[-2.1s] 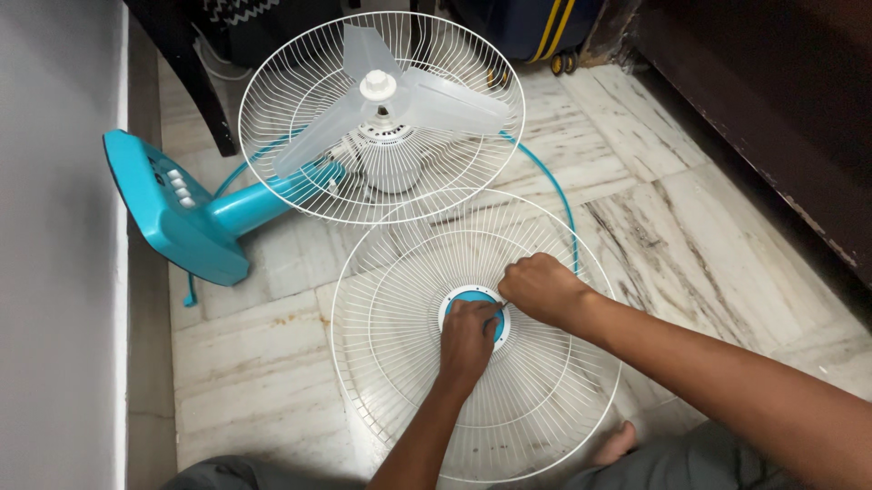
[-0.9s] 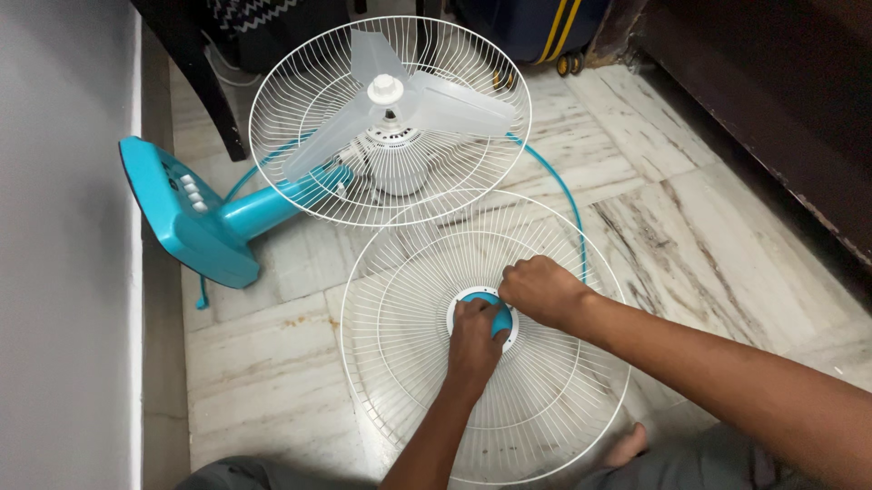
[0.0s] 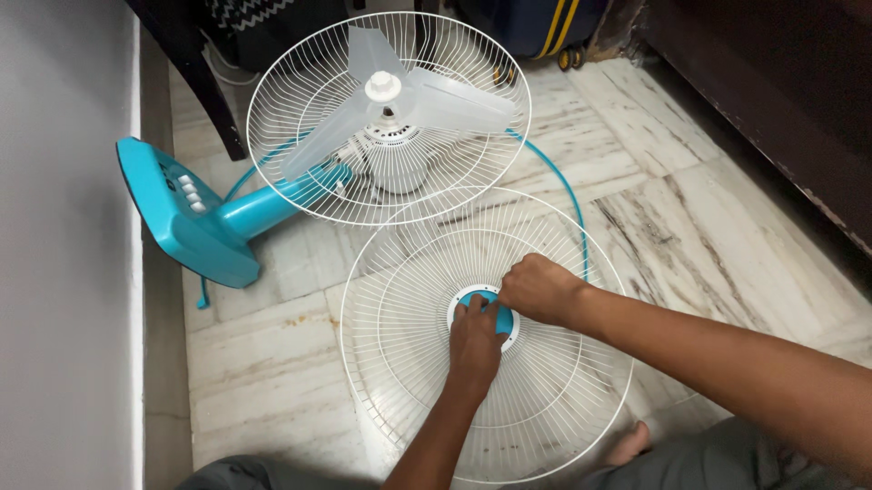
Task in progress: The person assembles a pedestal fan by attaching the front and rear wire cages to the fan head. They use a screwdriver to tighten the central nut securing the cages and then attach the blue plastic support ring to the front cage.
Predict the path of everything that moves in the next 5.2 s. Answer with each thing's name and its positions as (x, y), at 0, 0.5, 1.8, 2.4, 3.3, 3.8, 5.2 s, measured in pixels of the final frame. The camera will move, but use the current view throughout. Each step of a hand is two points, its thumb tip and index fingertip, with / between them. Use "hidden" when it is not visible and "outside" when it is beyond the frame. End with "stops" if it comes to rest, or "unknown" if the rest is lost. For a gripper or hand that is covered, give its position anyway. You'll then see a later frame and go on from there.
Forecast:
small yellow-handled screwdriver: (501, 294) (500, 292) (515, 302) (517, 302) (519, 302) (645, 296) (646, 286)
left hand: (502, 338)/(497, 305) (502, 338)/(498, 303) (504, 338)/(497, 304) (505, 336)/(499, 306) (505, 336)/(497, 305) (484, 332)/(494, 308) (501, 329)/(493, 308)
right hand: (524, 295)/(533, 300) (523, 297)/(526, 298) (526, 302)/(530, 290) (520, 308)/(524, 310) (525, 301)/(541, 303) (622, 292)/(634, 296) (626, 290)/(632, 293)

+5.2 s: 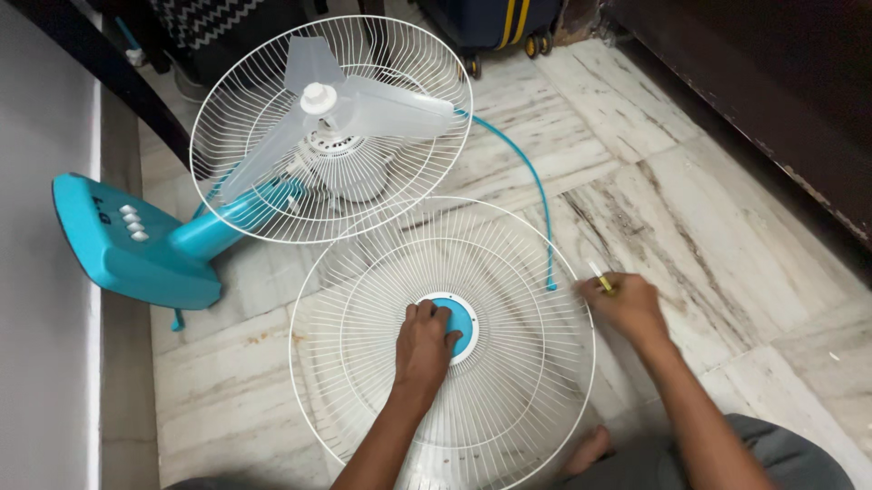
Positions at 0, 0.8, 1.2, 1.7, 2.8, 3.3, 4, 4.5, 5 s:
small yellow-handled screwdriver: (604, 282) (643, 224) (629, 219) (492, 305) (485, 303) (486, 303) (504, 314) (489, 314) (486, 315)
right hand: (583, 288)/(591, 289) (628, 230)/(633, 221) (609, 226)/(611, 218) (481, 315)/(482, 309) (475, 321)/(481, 322) (478, 320)/(481, 320) (508, 324)/(508, 313) (492, 318)/(493, 311) (495, 320)/(493, 313)

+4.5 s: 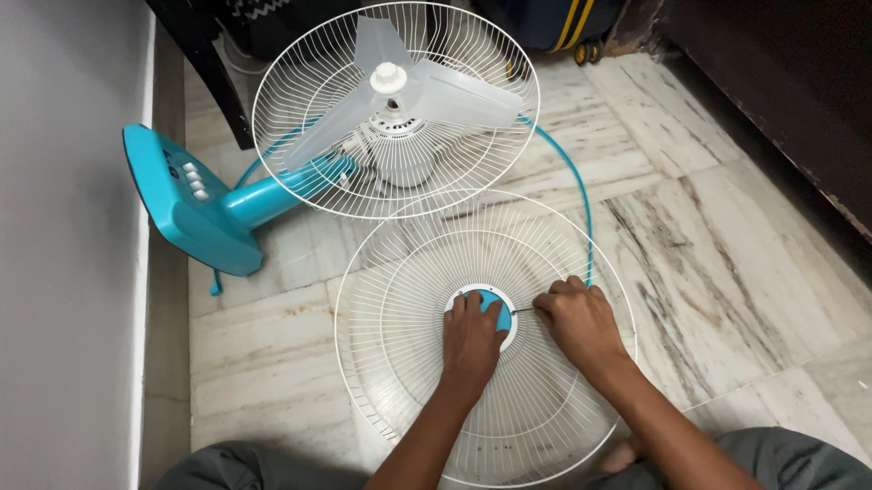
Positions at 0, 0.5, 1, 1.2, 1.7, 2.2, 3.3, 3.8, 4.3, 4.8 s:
small yellow-handled screwdriver: (535, 309) (533, 309) (514, 311) (514, 311) (516, 311) (517, 311) hidden (517, 314) (535, 303) (669, 284)
left hand: (504, 333)/(497, 302) (503, 334)/(497, 302) (505, 334)/(499, 305) (505, 334)/(500, 305) (506, 334)/(499, 311) (507, 332)/(500, 306) (509, 331)/(502, 309) (505, 333)/(498, 314) (498, 339)/(497, 311) (508, 324)/(486, 325)
right hand: (539, 313)/(539, 307) (541, 315)/(539, 309) (532, 315)/(534, 317) (529, 316)/(532, 318) (522, 313)/(526, 316) (533, 314)/(518, 300) (535, 316)/(541, 316) (527, 315)/(531, 303) (534, 307)/(545, 302) (665, 285)/(670, 288)

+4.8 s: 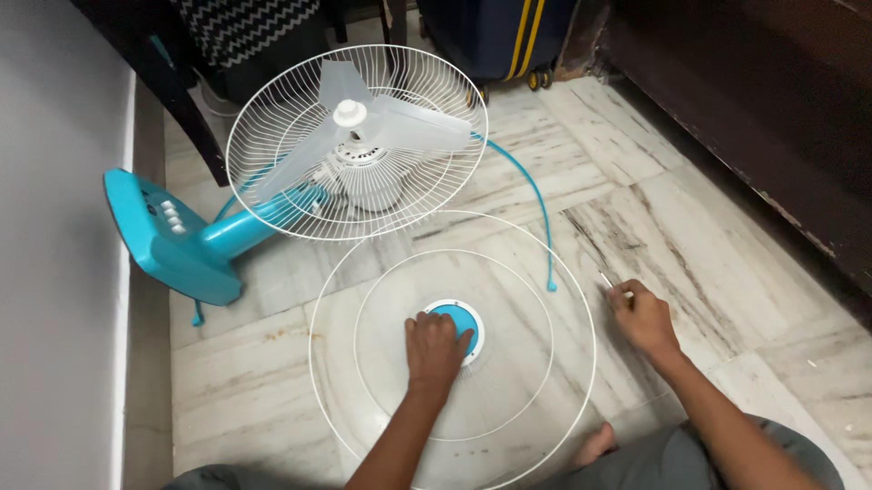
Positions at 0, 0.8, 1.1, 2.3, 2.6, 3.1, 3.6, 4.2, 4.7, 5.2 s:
small yellow-handled screwdriver: (613, 287) (641, 245) (620, 235) (614, 246) (613, 247) (610, 244) (520, 304) (487, 318) stops
left hand: (468, 333)/(447, 336) (463, 334)/(452, 320) (464, 335)/(453, 318) (459, 335)/(451, 314) (459, 337)/(450, 316) stops
right hand: (608, 288)/(615, 291) (633, 250)/(633, 242) (629, 246)/(619, 234) (613, 251)/(612, 245) (610, 250)/(609, 241) (608, 250)/(608, 242) (506, 307)/(506, 299) (478, 322)/(475, 314) stops

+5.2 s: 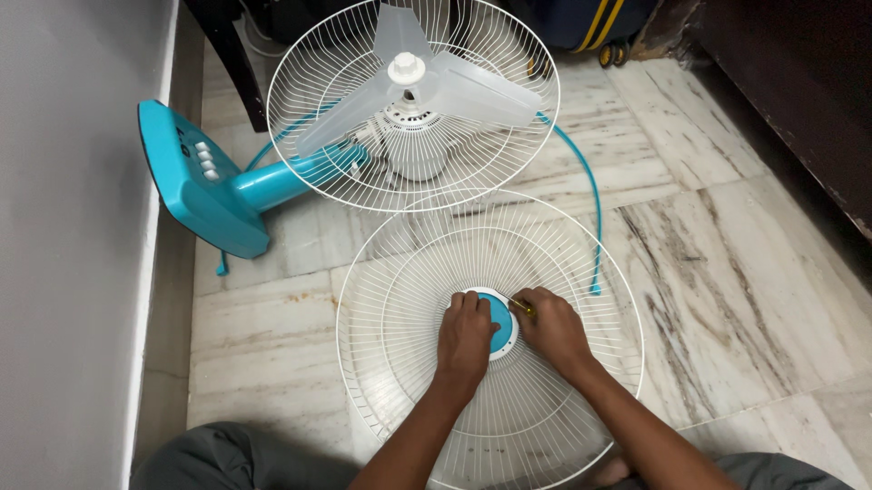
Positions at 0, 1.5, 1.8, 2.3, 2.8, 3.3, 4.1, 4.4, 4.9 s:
small yellow-handled screwdriver: (523, 306) (539, 310) (543, 312) (535, 310) (516, 309) stops
right hand: (513, 308)/(516, 303) (548, 319)/(539, 307) (551, 319)/(542, 306) (558, 320)/(541, 309) (535, 309)/(538, 314) (535, 302)/(532, 300) (538, 308)/(529, 304) (534, 306)/(538, 308) (541, 304)/(538, 304)

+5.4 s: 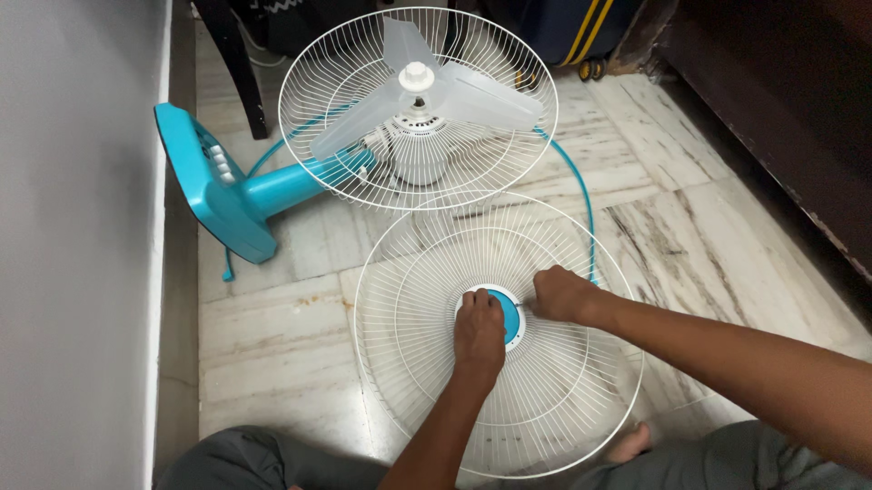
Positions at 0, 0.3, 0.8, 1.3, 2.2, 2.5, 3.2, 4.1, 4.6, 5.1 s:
white wire front fan cage with blue center cap: (492, 321) (493, 321) (492, 320) (496, 323) (495, 321) (495, 322) (490, 321) (489, 318) (494, 319) (566, 291)
small yellow-handled screwdriver: (527, 304) (523, 302) (524, 301) (523, 306) (527, 303) (525, 301) (517, 305) (692, 309) (646, 304) (742, 300)
left hand: (492, 330)/(491, 308) (495, 331)/(492, 308) (499, 327)/(493, 306) (501, 334)/(494, 308) (500, 330)/(494, 309) (501, 331)/(493, 307) (496, 334)/(493, 308) (383, 286)/(342, 275) (358, 280)/(370, 294) (403, 270)/(428, 271)
right hand: (534, 312)/(545, 289) (546, 298)/(546, 299) (536, 304)/(540, 299) (541, 306)/(541, 309) (533, 308)/(546, 311) (540, 300)/(537, 300) (523, 310)/(524, 294) (672, 299)/(660, 303) (614, 303)/(618, 311) (727, 294)/(706, 285)

